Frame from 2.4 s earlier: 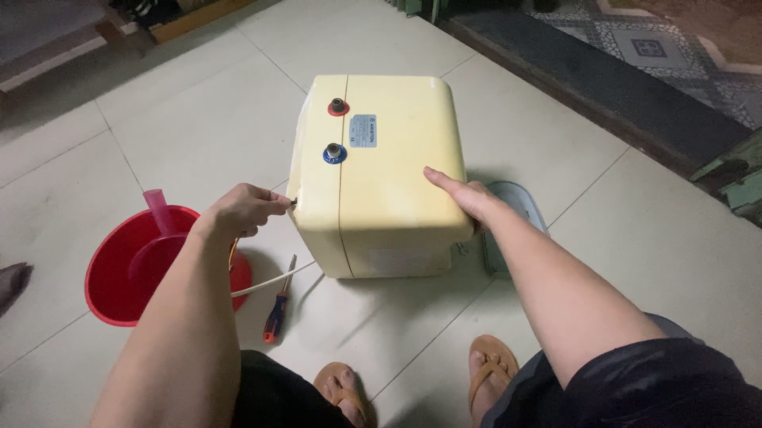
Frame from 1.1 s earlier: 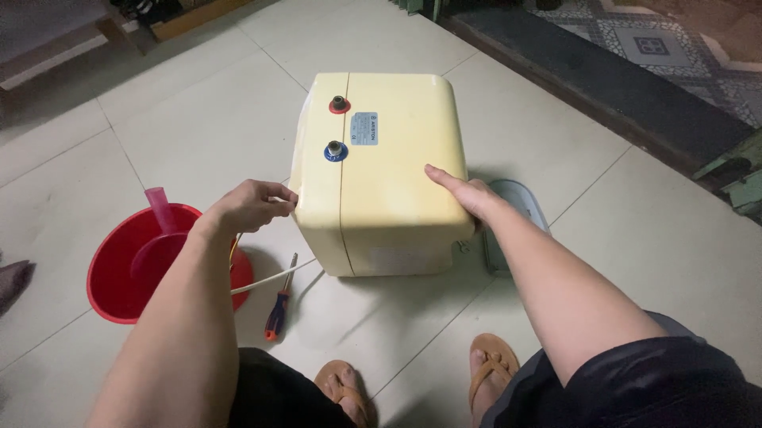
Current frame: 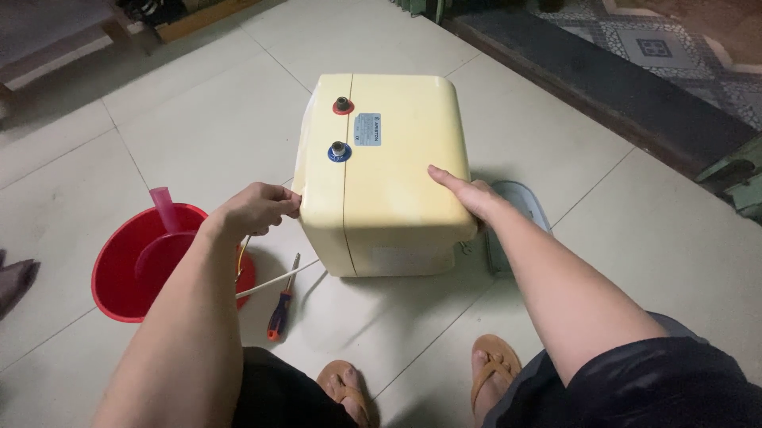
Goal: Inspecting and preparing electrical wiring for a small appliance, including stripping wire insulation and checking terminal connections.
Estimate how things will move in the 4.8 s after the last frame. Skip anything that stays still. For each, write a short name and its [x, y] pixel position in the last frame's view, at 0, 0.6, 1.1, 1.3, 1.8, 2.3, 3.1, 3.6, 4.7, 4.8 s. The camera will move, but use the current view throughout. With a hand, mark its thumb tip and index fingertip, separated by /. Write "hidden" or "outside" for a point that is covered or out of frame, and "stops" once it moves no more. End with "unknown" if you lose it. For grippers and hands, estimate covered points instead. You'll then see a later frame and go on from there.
white power cable with exposed wires: [250, 291] [248, 296] [247, 299] [247, 299] [248, 298] [250, 294] [249, 286] [257, 281] [256, 269] [257, 269]
left hand: [293, 204]/[299, 209] [296, 206]/[300, 213] [297, 206]/[300, 213] [296, 205]/[300, 213] [298, 204]/[300, 213] [295, 205]/[297, 211] [300, 206]/[303, 196] [294, 215]/[300, 198] [302, 202]/[284, 184] [305, 203]/[290, 186]
right hand: [423, 172]/[461, 191] [414, 172]/[456, 191] [412, 171]/[454, 191] [417, 174]/[456, 192] [418, 172]/[457, 191] [422, 172]/[461, 190] [420, 175]/[459, 193] [423, 171]/[461, 190] [307, 219]/[311, 202] [303, 215]/[307, 198]

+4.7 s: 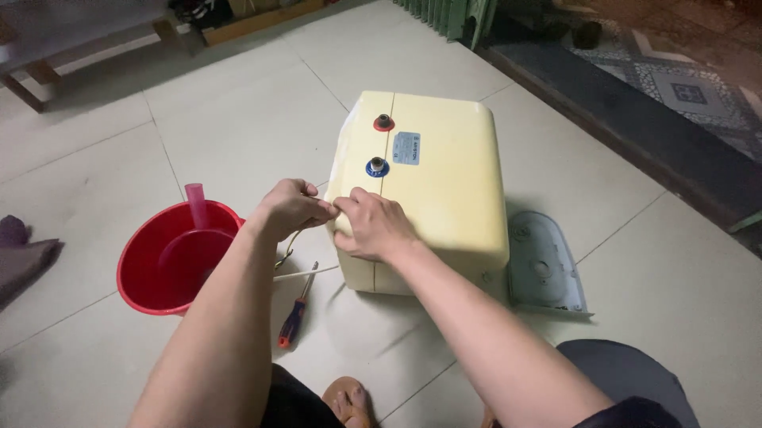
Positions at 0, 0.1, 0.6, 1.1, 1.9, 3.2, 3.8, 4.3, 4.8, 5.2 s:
white power cable with exposed wires: [281, 277] [281, 277] [265, 270] [259, 265] [265, 270] [271, 278] stops
left hand: [332, 215]/[316, 195] [335, 215]/[321, 197] [320, 208]/[314, 209] [295, 231]/[298, 223] [304, 211]/[309, 209] [312, 222]/[316, 220] [317, 217]/[317, 221] [325, 217]/[322, 222] [331, 213]/[326, 202] [310, 255]/[312, 244]
right hand: [338, 232]/[342, 216] [333, 228]/[338, 212] [335, 211]/[333, 218] [332, 211]/[331, 212] [333, 212]/[328, 209] [331, 217]/[326, 212] [334, 215]/[328, 220] [327, 214]/[323, 212] [336, 218]/[330, 218] [339, 215]/[337, 215]

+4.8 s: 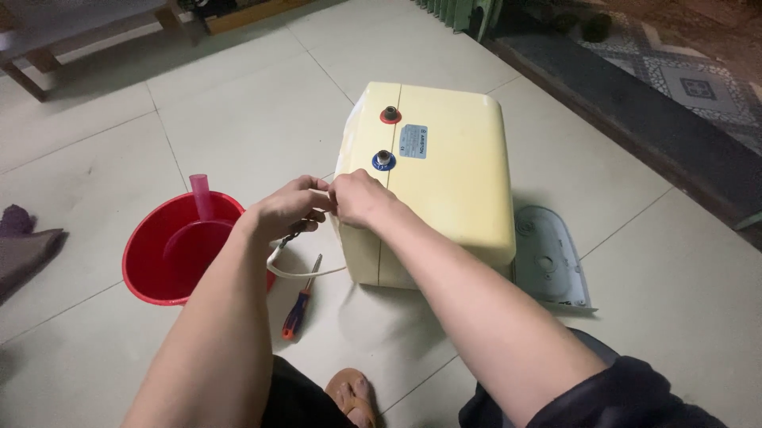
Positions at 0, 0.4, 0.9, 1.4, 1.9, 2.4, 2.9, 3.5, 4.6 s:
white power cable with exposed wires: [275, 270] [277, 275] [274, 259] [283, 260] [280, 262] [282, 263] [280, 263] [285, 268] [298, 254]
left hand: [336, 206]/[331, 195] [315, 248]/[317, 237] [308, 206]/[302, 200] [324, 210]/[325, 208] [326, 216]/[325, 208] [325, 216]/[328, 210] [323, 218]/[326, 208] [326, 216]/[327, 211] [338, 207]/[330, 192]
right hand: [342, 211]/[335, 211] [345, 208]/[342, 208] [349, 205]/[338, 211] [344, 208]/[336, 211] [364, 190]/[363, 183] [453, 188]/[507, 199] [460, 207]/[502, 209] [463, 205]/[500, 206] [340, 212]/[339, 203]

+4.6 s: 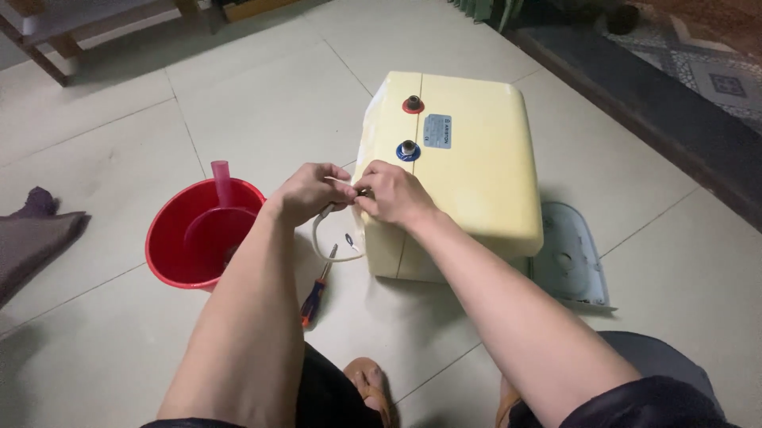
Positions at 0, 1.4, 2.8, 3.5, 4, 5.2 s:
white power cable with exposed wires: [316, 241] [292, 265] [354, 189] [297, 237] [290, 260] [314, 261]
left hand: [356, 196]/[348, 181] [348, 190]/[346, 187] [348, 189]/[353, 192] [347, 202]/[350, 205] [350, 200]/[352, 201] [349, 226]/[361, 198]
right hand: [359, 201]/[358, 192] [356, 193]/[363, 193] [370, 200]/[367, 188] [413, 199]/[418, 195] [503, 190]/[540, 212] [497, 196]/[522, 217]

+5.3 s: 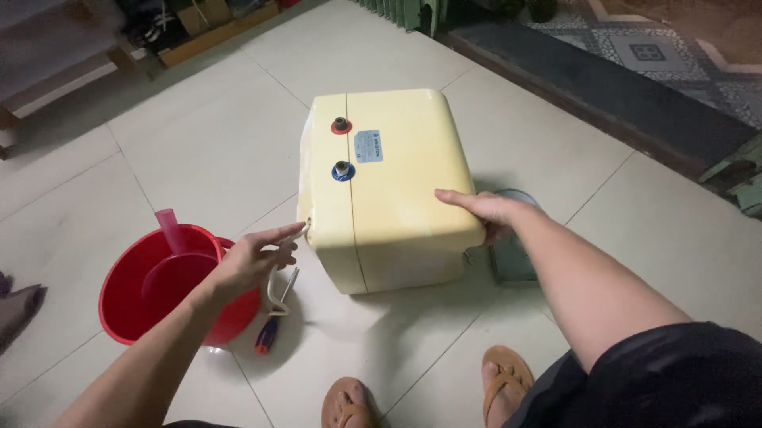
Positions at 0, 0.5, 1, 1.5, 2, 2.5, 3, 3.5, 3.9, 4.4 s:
white power cable with exposed wires: [270, 291] [225, 332] [233, 318] [240, 311] [267, 288] [283, 294] [262, 304] [219, 371] [253, 319] [304, 224]
left hand: [291, 252]/[303, 222] [289, 229]/[291, 227] [288, 233]/[295, 235] [284, 225]/[288, 237] [307, 231]/[304, 224] [311, 227]/[306, 228] [303, 225]/[302, 225] [300, 215]/[304, 229] [302, 216]/[300, 227] [305, 224]/[298, 230]
right hand: [430, 194]/[466, 210] [430, 193]/[465, 210] [431, 192]/[464, 209] [431, 193]/[464, 208] [426, 193]/[460, 210] [423, 192]/[460, 208] [427, 195]/[460, 208] [427, 194]/[462, 207] [423, 194]/[458, 208] [433, 195]/[446, 212]

